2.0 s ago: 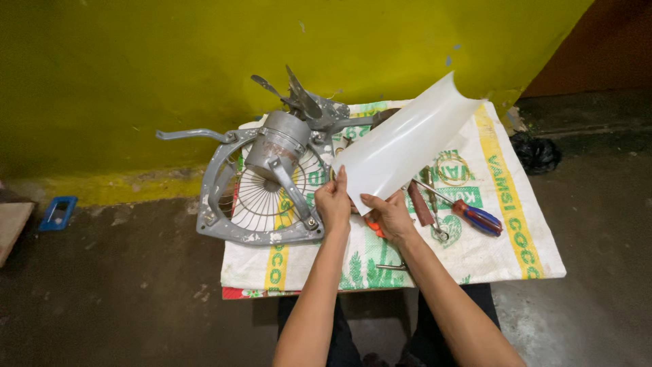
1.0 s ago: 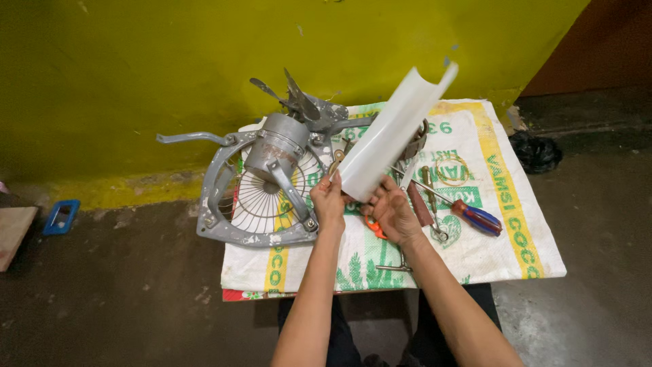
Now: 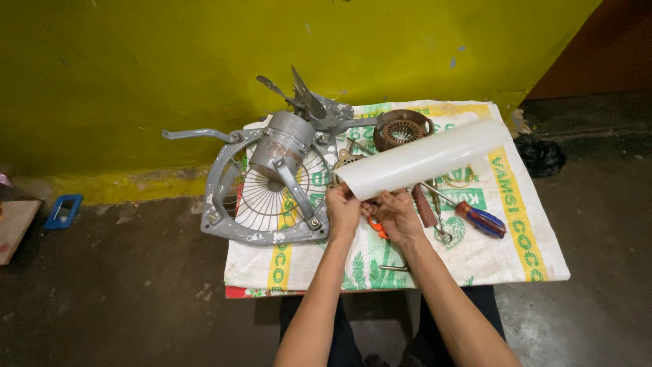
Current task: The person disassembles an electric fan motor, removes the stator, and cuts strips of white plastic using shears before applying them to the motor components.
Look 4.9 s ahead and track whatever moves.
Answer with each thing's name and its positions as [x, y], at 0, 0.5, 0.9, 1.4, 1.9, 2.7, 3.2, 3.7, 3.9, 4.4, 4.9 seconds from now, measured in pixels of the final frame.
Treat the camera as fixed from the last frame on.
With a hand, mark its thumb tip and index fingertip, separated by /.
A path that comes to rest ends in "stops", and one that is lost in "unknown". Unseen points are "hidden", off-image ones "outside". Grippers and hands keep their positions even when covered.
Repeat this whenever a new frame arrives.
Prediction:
large curved white plastic sheet: [423, 161] [430, 149] [371, 124] [360, 80] [353, 91] [396, 120] [387, 116] [365, 115] [366, 119] [363, 117] [360, 98]
orange-handled scissors: [380, 226] [380, 226] [380, 226] [380, 226] [395, 205] [393, 216] [393, 216] [415, 208] [410, 210] [415, 209] [387, 212]
left hand: [362, 192]/[364, 185] [359, 187]/[355, 188] [364, 185]/[365, 190] [346, 139]/[346, 136] [346, 158]/[345, 151] [369, 174]/[364, 156] [366, 186]/[368, 184] [361, 177]/[359, 177] [362, 181]/[358, 174] [366, 177]/[364, 175] [360, 164]/[357, 162]
right hand: [385, 191]/[379, 190] [395, 192]/[394, 171] [398, 177]/[390, 166] [384, 199]/[398, 200] [378, 218]/[393, 212] [395, 180]/[392, 181] [414, 172]/[399, 178] [379, 215]/[394, 209] [384, 221]/[404, 210] [412, 220]/[423, 206] [387, 244]/[390, 220]

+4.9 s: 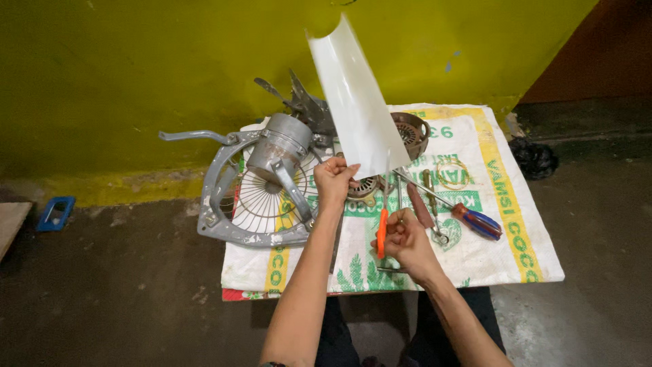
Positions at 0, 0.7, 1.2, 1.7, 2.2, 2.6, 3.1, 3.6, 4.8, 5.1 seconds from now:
large curved white plastic sheet: [357, 100] [405, 108] [412, 131] [397, 131] [403, 130] stops
orange-handled scissors: [384, 214] [411, 199] [399, 209] [395, 210] [392, 219] [395, 222] [383, 211] [376, 206] stops
left hand: [357, 165]/[354, 164] [346, 157]/[349, 145] [359, 162]/[343, 155] [338, 153]/[329, 160] [355, 170]/[343, 143] [353, 169]/[338, 143] [353, 167]/[344, 150] [354, 172]/[344, 155] stops
right hand: [385, 246]/[387, 222] [409, 223]/[410, 199] [399, 226]/[398, 216] [397, 226]/[395, 218] [397, 238]/[394, 228] [399, 243]/[397, 232] [383, 223]/[385, 222] [379, 221]/[377, 214] stops

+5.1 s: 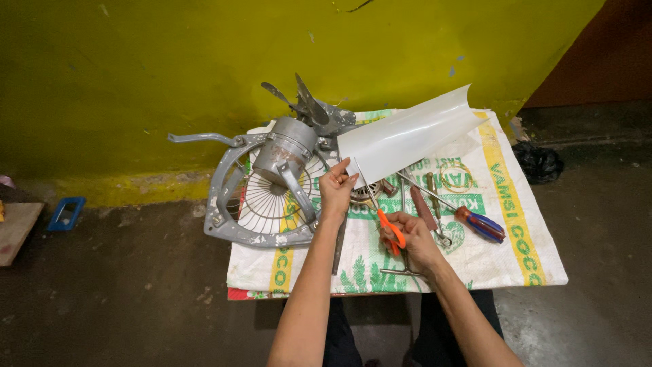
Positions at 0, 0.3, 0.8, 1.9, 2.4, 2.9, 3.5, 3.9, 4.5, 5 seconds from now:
left hand: [357, 177]/[348, 160] [355, 179]/[348, 160] [358, 181]/[353, 162] [349, 156]/[348, 171] [350, 159]/[350, 172] [351, 159]/[350, 172] [352, 159]/[349, 172] [353, 160]/[355, 167] [354, 162]/[357, 175] [356, 161]/[357, 176]

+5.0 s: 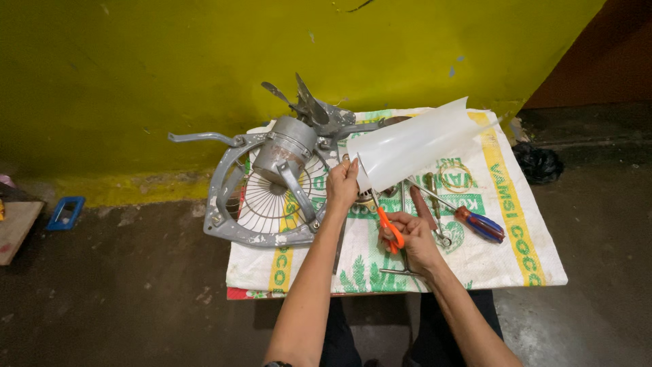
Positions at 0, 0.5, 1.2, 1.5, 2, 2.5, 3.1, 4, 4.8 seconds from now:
large curved white plastic sheet: [417, 146] [427, 150] [416, 146] [426, 162] [424, 160] [434, 167] [472, 158] stops
orange-handled scissors: [380, 209] [378, 213] [375, 208] [378, 203] [377, 201] [381, 203] [397, 210] [390, 214] [390, 214]
narrow white plastic strip: hidden hidden hidden hidden hidden [365, 190] [375, 176] [397, 175] [384, 175]
left hand: [357, 161]/[358, 175] [351, 153]/[353, 162] [353, 155]/[356, 166] [363, 160]/[357, 178] [363, 161]/[356, 179] [369, 165]/[362, 179] [363, 162]/[360, 179] [376, 172]/[375, 166] [369, 169]/[367, 157]
right hand: [384, 231]/[381, 219] [377, 235]/[374, 218] [377, 228]/[374, 216] [378, 223]/[374, 212] [380, 220]/[375, 210] [378, 221]/[376, 212] [385, 225]/[405, 211] [388, 170]/[389, 168] [387, 175]/[387, 176]

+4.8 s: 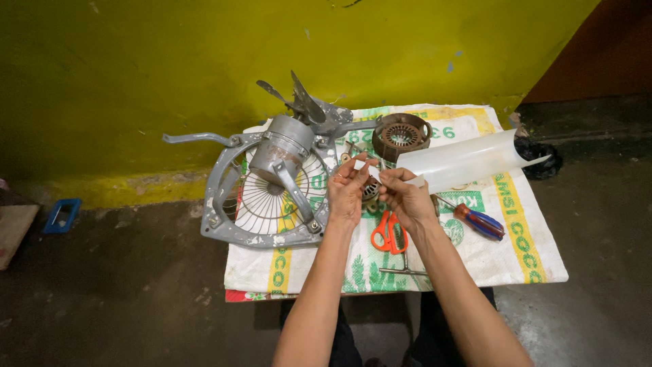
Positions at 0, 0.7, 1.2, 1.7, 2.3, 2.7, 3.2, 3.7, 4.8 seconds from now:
narrow white plastic strip: [381, 174] [366, 170] [379, 185] [376, 167] [381, 181] [386, 179] [374, 183] [380, 176] [378, 177]
small slotted stator with brass-coloured flange: [367, 188] [367, 188] [367, 188] [367, 188] [359, 178] [361, 180] [361, 166] stops
left hand: [366, 168]/[364, 156] [365, 169]/[361, 159] [366, 175]/[367, 170] [375, 166]/[375, 161] [352, 168]/[332, 163] [351, 177]/[338, 165] [371, 163]/[355, 146] [364, 152]/[365, 150] [365, 155]/[364, 149]
right hand: [385, 174]/[384, 175] [372, 177]/[378, 178] [375, 189]/[389, 162] [376, 173]/[373, 162] [385, 181]/[384, 179] [388, 181]/[389, 182] [380, 190]/[380, 186] [376, 197]/[374, 190] [373, 190]/[376, 188]

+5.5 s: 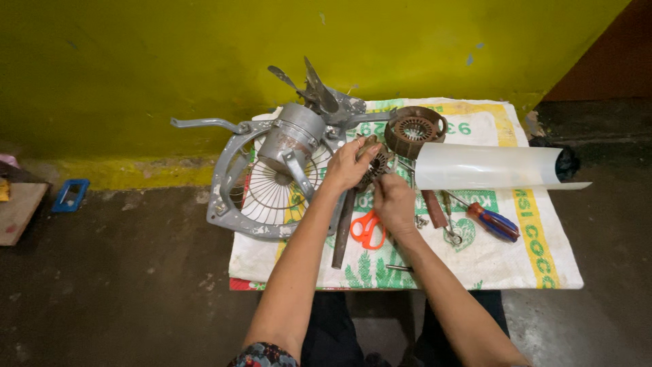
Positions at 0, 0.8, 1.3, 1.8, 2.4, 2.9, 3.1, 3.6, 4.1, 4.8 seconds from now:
narrow white plastic strip: [379, 177] [378, 189] [383, 178] [380, 178] [380, 190] stops

